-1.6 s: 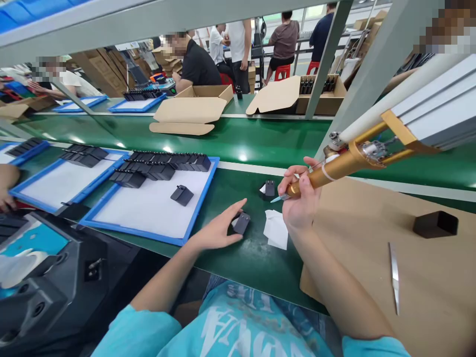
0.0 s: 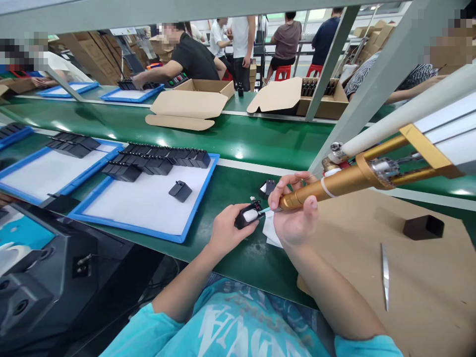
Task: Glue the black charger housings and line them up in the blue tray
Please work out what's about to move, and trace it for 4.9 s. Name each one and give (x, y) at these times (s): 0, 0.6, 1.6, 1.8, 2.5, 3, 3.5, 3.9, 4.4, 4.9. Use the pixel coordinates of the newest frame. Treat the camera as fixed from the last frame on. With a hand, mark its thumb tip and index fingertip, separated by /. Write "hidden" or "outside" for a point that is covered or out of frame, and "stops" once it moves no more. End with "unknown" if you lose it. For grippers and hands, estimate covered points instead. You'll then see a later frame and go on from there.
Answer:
gold glue dispenser gun: (356, 177) (355, 178) (353, 177) (354, 175) (353, 174) (354, 174) (352, 174) (364, 166) stops
black charger housing: (248, 215) (263, 215) (247, 216) (246, 214) (248, 219) (246, 214) (186, 193) stops
black charger housing: (269, 188) (269, 188) (269, 188) (269, 188) (269, 188) (269, 188) (269, 188) (269, 188) (253, 207) (256, 205)
left hand: (254, 221)/(251, 208) (270, 222)/(267, 207) (247, 204)/(256, 202) (253, 213)/(258, 209) (258, 222)/(255, 213) (250, 218)/(252, 199) (193, 191)/(189, 181) (269, 202)/(266, 172) (257, 213)/(262, 193) (250, 201)/(254, 196)
right hand: (310, 195)/(298, 178) (310, 198)/(297, 184) (310, 194)/(299, 177) (308, 193)/(299, 176) (308, 191)/(299, 176) (308, 189)/(301, 176) (310, 186)/(304, 172) (317, 180)/(320, 162) (316, 179)/(312, 174) (314, 179)/(313, 170)

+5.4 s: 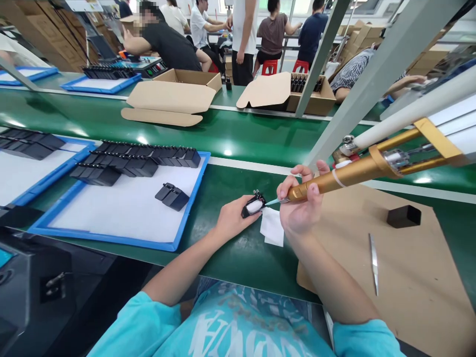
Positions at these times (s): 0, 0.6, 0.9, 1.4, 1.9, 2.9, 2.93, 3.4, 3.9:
gold glue dispenser gun: (367, 167) (367, 170) (368, 170) (368, 177) (368, 176) (365, 170) stops
black charger housing: (254, 205) (254, 208) (254, 208) (264, 213) (264, 211) (241, 206) stops
left hand: (259, 213)/(256, 198) (258, 216)/(256, 200) (258, 216)/(258, 200) (268, 222)/(268, 206) (268, 222)/(267, 204) (241, 217)/(241, 198) stops
right hand: (312, 182)/(315, 168) (313, 185)/(308, 175) (318, 189)/(307, 172) (316, 198)/(303, 180) (317, 197)/(303, 179) (319, 187)/(306, 172) stops

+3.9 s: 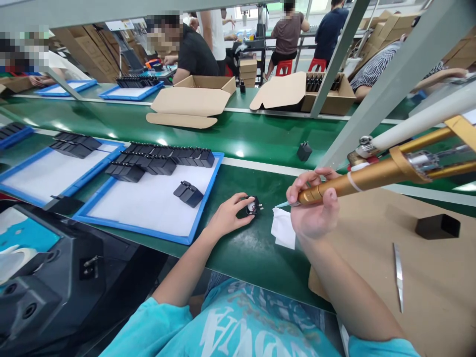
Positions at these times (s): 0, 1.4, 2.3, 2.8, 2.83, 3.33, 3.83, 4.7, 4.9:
gold glue dispenser gun: (387, 172) (387, 170) (381, 169) (380, 168) (380, 169) (382, 168) (381, 171) (390, 161) (384, 160)
black charger housing: (253, 207) (251, 206) (248, 212) (247, 215) (248, 216) (212, 203) (167, 187) (175, 187) (177, 187)
black charger housing: (304, 152) (304, 152) (304, 152) (304, 152) (304, 152) (304, 152) (304, 152) (266, 154) (261, 154)
left hand: (251, 215)/(255, 200) (253, 217)/(249, 202) (250, 215)/(257, 208) (252, 218)/(259, 212) (253, 218)/(259, 212) (222, 208)/(219, 192) (175, 183)/(173, 177) unknown
right hand: (330, 187)/(319, 174) (328, 186)/(322, 170) (329, 182)/(327, 167) (329, 181)/(325, 170) (329, 181)/(324, 170) (327, 182)/(326, 166) (326, 182)/(329, 165) (336, 170)/(339, 158) (339, 170)/(342, 157)

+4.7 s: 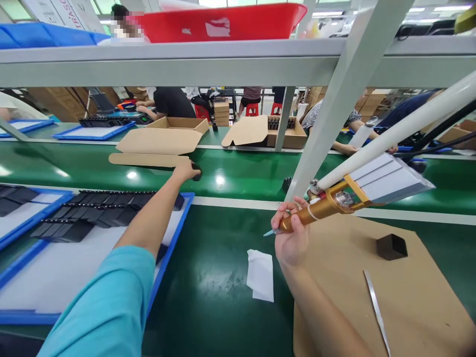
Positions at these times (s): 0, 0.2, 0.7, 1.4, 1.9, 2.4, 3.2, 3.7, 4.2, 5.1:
gold glue dispenser gun: (332, 203) (327, 202) (325, 203) (326, 201) (327, 208) (326, 206) (327, 208) (324, 214) (322, 230) (323, 231)
black charger housing: (228, 196) (230, 195) (254, 217) stops
black charger housing: (287, 184) (287, 184) (287, 184) (229, 242) (227, 275) (227, 275) (228, 273) (231, 264) (232, 264) (237, 264)
right hand: (293, 213)/(295, 200) (296, 212)/(297, 199) (292, 214)/(294, 202) (291, 214)/(293, 202) (288, 218)/(289, 206) (288, 218)/(288, 207) (287, 218)/(287, 208) (280, 228)/(280, 214) (278, 247)/(274, 231) (287, 252)/(278, 225)

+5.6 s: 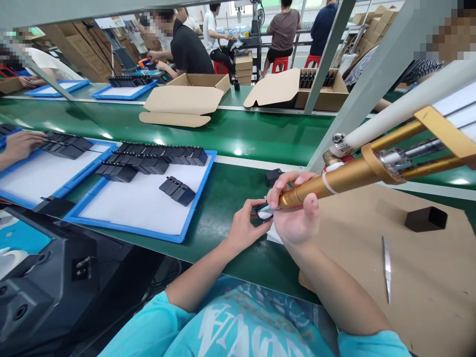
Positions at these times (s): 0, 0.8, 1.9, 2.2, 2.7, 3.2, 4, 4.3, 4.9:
gold glue dispenser gun: (359, 173) (360, 169) (360, 167) (363, 167) (354, 169) (348, 173) (356, 165) (345, 168) (341, 169)
black charger housing: (185, 196) (185, 196) (185, 196) (185, 196) (185, 196) (185, 196) (174, 193) (184, 188) (190, 193)
black charger housing: (168, 185) (168, 185) (168, 185) (168, 185) (168, 185) (168, 185) (158, 186) (157, 202) (159, 209)
black charger housing: (176, 190) (176, 190) (176, 190) (176, 190) (176, 190) (176, 190) (165, 188) (171, 195) (175, 201)
black charger housing: (263, 210) (244, 213) (247, 214) (255, 218) (190, 200) (151, 190) stops
left hand: (271, 221)/(266, 205) (246, 222)/(245, 203) (254, 215)/(258, 210) (259, 223)/(260, 208) (199, 199)/(189, 183) (158, 190)/(153, 179) (175, 186)/(163, 165) (130, 196)/(166, 167) (130, 203)/(171, 170)
right hand: (309, 193)/(299, 185) (312, 189)/(302, 171) (308, 185)/(301, 170) (307, 184)/(301, 170) (308, 183)/(304, 169) (310, 185)/(305, 169) (313, 178)/(320, 168) (314, 177)/(314, 170) (315, 178)/(311, 168)

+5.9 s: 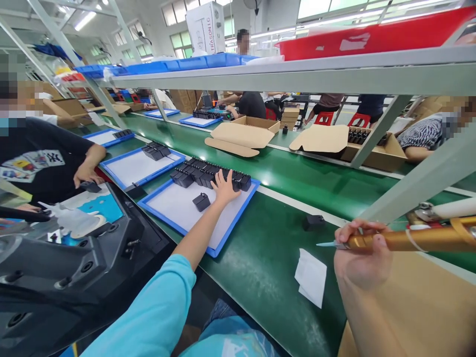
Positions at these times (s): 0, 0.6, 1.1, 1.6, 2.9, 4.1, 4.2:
gold glue dispenser gun: (435, 239) (435, 228) (420, 224) (420, 223) (450, 232) stops
black charger housing: hidden hidden (405, 207) (387, 191) (301, 240) (305, 240) (307, 240)
left hand: (239, 192)/(230, 172) (241, 180)/(238, 173) (341, 195)/(340, 184) (344, 188)/(340, 182) (284, 221)/(285, 220) (294, 256)/(291, 227) (293, 255)/(289, 223)
right hand: (379, 238)/(370, 227) (381, 227)/(382, 222) (384, 223)/(382, 220) (383, 222)/(380, 220) (386, 224)/(382, 223) (379, 223)/(375, 223) (379, 223)/(375, 223)

